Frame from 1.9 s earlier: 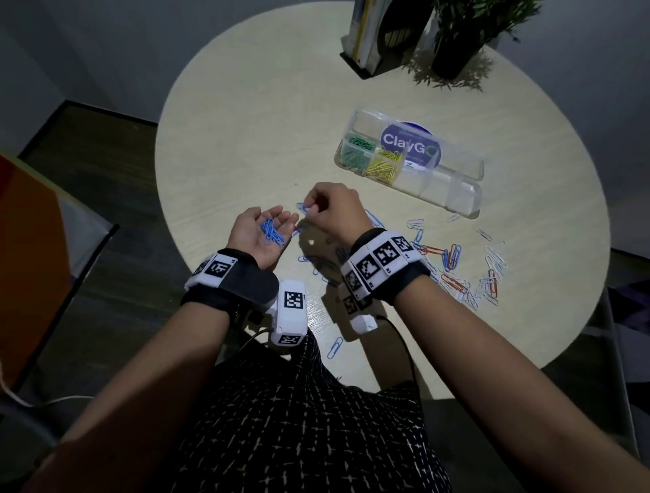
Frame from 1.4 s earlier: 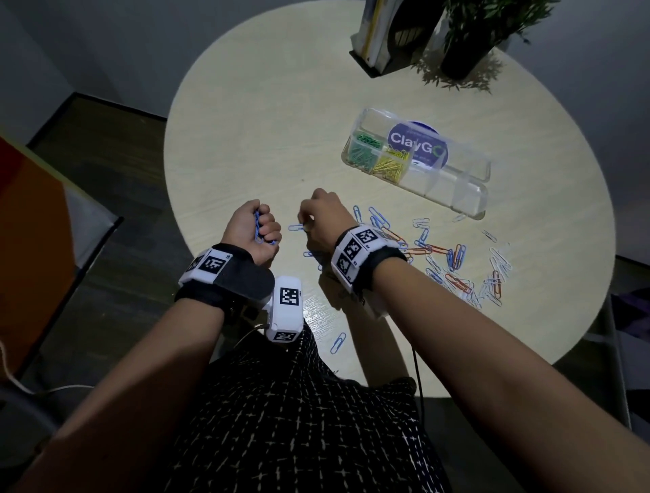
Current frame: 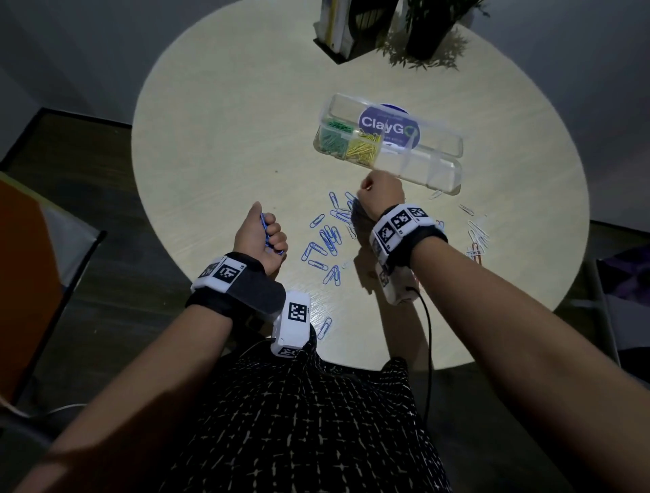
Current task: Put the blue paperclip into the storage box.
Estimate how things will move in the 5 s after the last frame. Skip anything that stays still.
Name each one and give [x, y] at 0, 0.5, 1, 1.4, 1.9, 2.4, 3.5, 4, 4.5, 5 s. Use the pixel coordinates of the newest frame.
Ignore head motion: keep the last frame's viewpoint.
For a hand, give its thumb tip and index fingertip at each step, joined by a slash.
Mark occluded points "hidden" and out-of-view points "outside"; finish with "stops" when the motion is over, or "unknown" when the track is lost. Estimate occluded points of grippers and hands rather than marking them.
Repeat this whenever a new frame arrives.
bunch of blue paperclips: [266, 233] [259, 230] [271, 226] [273, 222] [262, 220] [261, 217] [268, 226] [295, 226] [335, 200] [364, 176]
left hand: [260, 203]/[265, 223] [254, 201]/[259, 218] [262, 201]/[278, 207] [270, 202]/[280, 207] [255, 195]/[265, 204] [251, 193]/[266, 200] [258, 203]/[274, 205] [294, 208]/[304, 206] [331, 167]/[342, 185] [408, 81]/[406, 102]
right hand: [361, 191]/[359, 192] [354, 205]/[356, 204] [326, 186]/[326, 185] [331, 178]/[330, 184] [329, 203]/[325, 202] [326, 218]/[322, 220] [337, 240]/[341, 235] [346, 216]/[338, 212] [407, 201]/[402, 198] [440, 234]/[446, 237]

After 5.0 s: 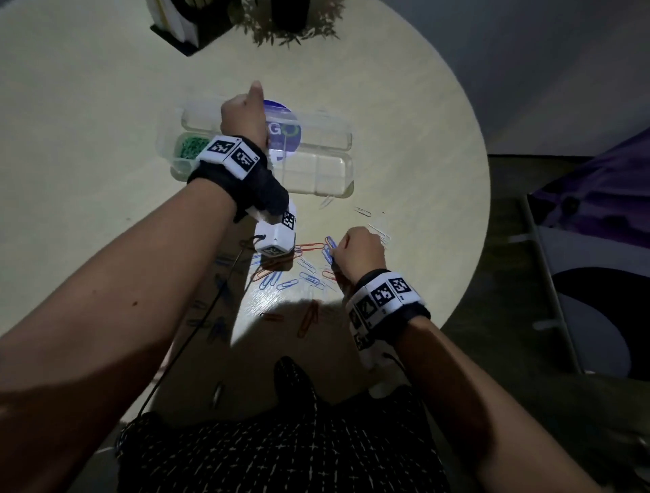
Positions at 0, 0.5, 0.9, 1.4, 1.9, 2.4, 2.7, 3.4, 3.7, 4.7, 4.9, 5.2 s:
bunch of blue paperclips: [239, 201] [269, 167] stops
bunch of blue paperclips: hidden hidden hidden hidden [224, 268] [165, 275] [148, 286] [130, 292] [135, 298] [132, 293] [119, 294] [119, 297]
left hand: [253, 82]/[251, 113] [256, 95]/[272, 115] [220, 208]/[234, 214] [196, 228]/[213, 229] [206, 238]/[228, 249] [163, 253]/[165, 260] [148, 259]/[146, 263] [134, 269]/[130, 272] [130, 273]/[130, 276] [142, 269]/[130, 284] [129, 272]/[116, 286] [127, 275]/[116, 290]
right hand: [337, 247]/[343, 250] [334, 249]/[341, 253] [326, 241]/[319, 239] [304, 232]/[301, 227] [222, 247]/[221, 242] [262, 254]/[256, 250] [250, 254]/[241, 250] [240, 252]/[239, 247] [215, 253]/[214, 247] [226, 281]/[230, 272] [221, 273]/[225, 268] [198, 298]/[196, 292]

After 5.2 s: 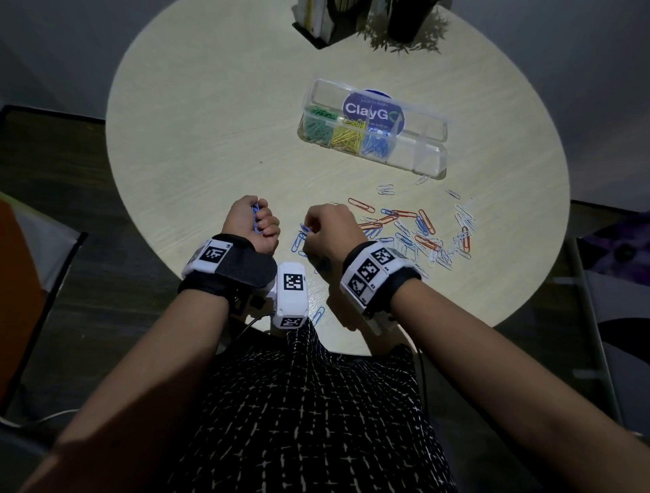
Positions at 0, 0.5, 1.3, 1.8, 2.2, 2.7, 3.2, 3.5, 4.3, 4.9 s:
bunch of blue paperclips: [255, 215] [252, 222] [256, 225] [268, 222] [274, 226] [296, 238] [290, 238] [282, 236] [301, 247] [256, 243]
left hand: [261, 202]/[260, 206] [254, 205]/[256, 208] [261, 209]/[261, 214] [265, 203]/[281, 203] [269, 206]/[287, 204] [292, 214]/[317, 213] [296, 218]/[304, 216] [283, 215]/[291, 219] [297, 222]/[315, 222] [259, 216]/[257, 225]
right hand: [313, 232]/[309, 229] [326, 221]/[324, 216] [297, 234]/[291, 232] [316, 252]/[305, 247] [324, 250]/[321, 246] [307, 218]/[313, 215] [330, 241]/[325, 239] [343, 251]/[334, 246] [305, 230]/[306, 221] [324, 311]/[322, 311]

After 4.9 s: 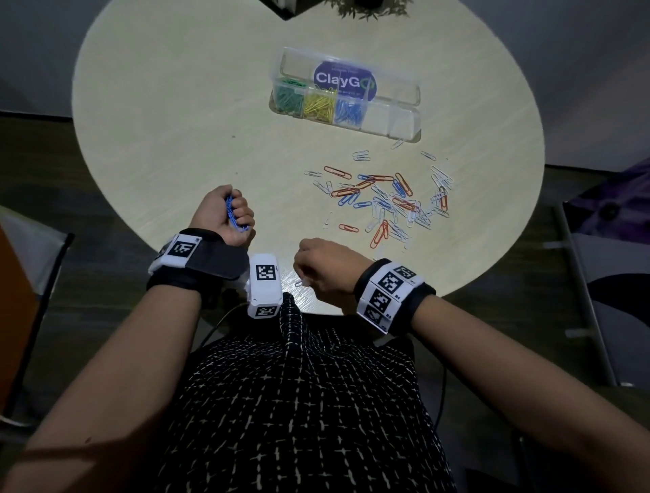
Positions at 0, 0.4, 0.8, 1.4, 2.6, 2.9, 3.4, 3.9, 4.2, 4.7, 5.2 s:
bunch of blue paperclips: [234, 215] [270, 202] [299, 202] [303, 207] [301, 178] [328, 183] [334, 164] [325, 156] [322, 159] [333, 175] [318, 166]
left hand: [235, 188]/[232, 195] [270, 178]/[273, 182] [295, 181]/[311, 178] [301, 185]/[311, 188] [291, 156]/[301, 163] [318, 162]/[340, 167] [342, 148]/[339, 157] [342, 141]/[331, 144] [326, 139]/[329, 148] [330, 158]/[344, 163] [324, 150]/[326, 158]
right hand: [308, 277]/[306, 277] [362, 200]/[361, 194] [365, 202]/[362, 201] [362, 197]/[355, 196] [351, 182]/[348, 177] [349, 159]/[346, 153] [397, 178]/[399, 176] [400, 183]/[407, 175] [402, 171]/[398, 168] [365, 138]/[361, 138] [383, 165]/[385, 160]

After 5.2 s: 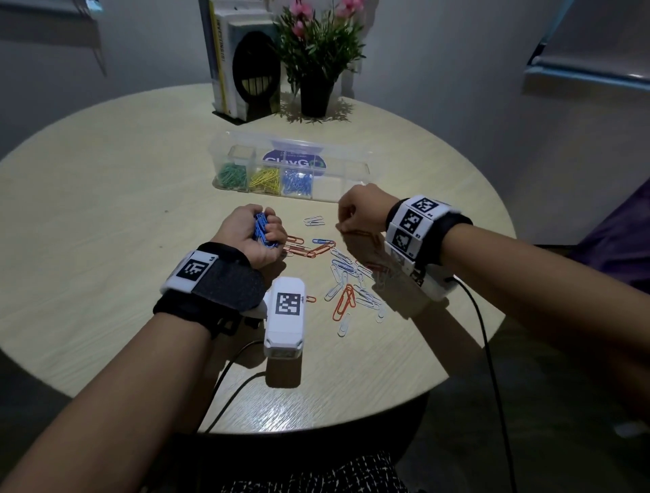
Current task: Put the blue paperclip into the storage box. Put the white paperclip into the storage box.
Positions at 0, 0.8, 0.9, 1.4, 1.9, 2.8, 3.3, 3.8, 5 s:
bunch of blue paperclips: [262, 229] [264, 233] [262, 233] [273, 236] [294, 235] hidden hidden [298, 180] [298, 180]
left hand: [267, 211]/[266, 212] [270, 212]/[268, 215] [268, 213]/[267, 215] [273, 217]/[277, 216] [287, 211]/[307, 209] [306, 111]/[307, 142] [306, 129]/[315, 137] [272, 124]/[285, 127] [232, 205]/[215, 209]
right hand: [340, 225]/[342, 222] [364, 247]/[350, 257] [364, 242]/[352, 250] [338, 258]/[336, 251] [304, 203]/[306, 203] [346, 232]/[341, 229] [338, 226]/[337, 229] [311, 216]/[311, 211] [305, 243]/[306, 239]

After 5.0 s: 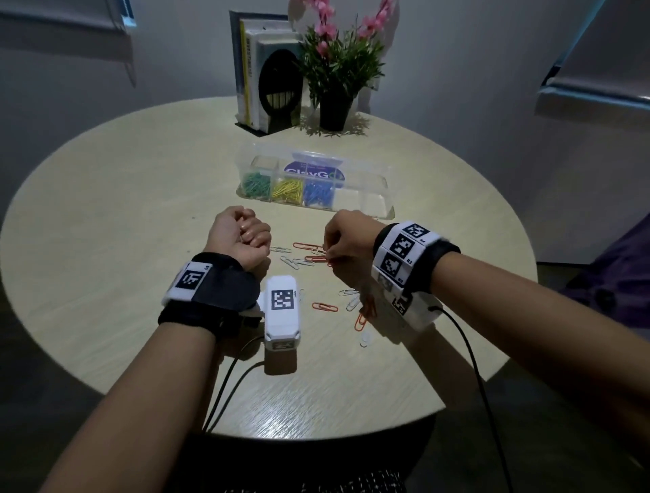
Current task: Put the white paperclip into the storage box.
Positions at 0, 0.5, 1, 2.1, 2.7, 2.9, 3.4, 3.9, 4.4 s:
bunch of white paperclips: hidden [257, 240] [243, 244] [260, 250] [253, 259] [252, 262] [263, 270] [275, 270] [279, 272]
left hand: [258, 214]/[244, 218] [249, 220]/[268, 212] [235, 226]/[242, 225] [247, 229]/[272, 225] [242, 238]/[261, 233] [241, 240]/[258, 236] [253, 247]/[272, 242] [274, 256]/[278, 253] [275, 256]/[283, 254]
right hand: [326, 253]/[326, 250] [289, 219]/[288, 219] [285, 246]/[283, 241] [266, 219]/[267, 219] [292, 260]/[290, 256] [303, 283]/[289, 278] [280, 256]/[282, 255] [317, 259]/[322, 251] [345, 275]/[340, 267]

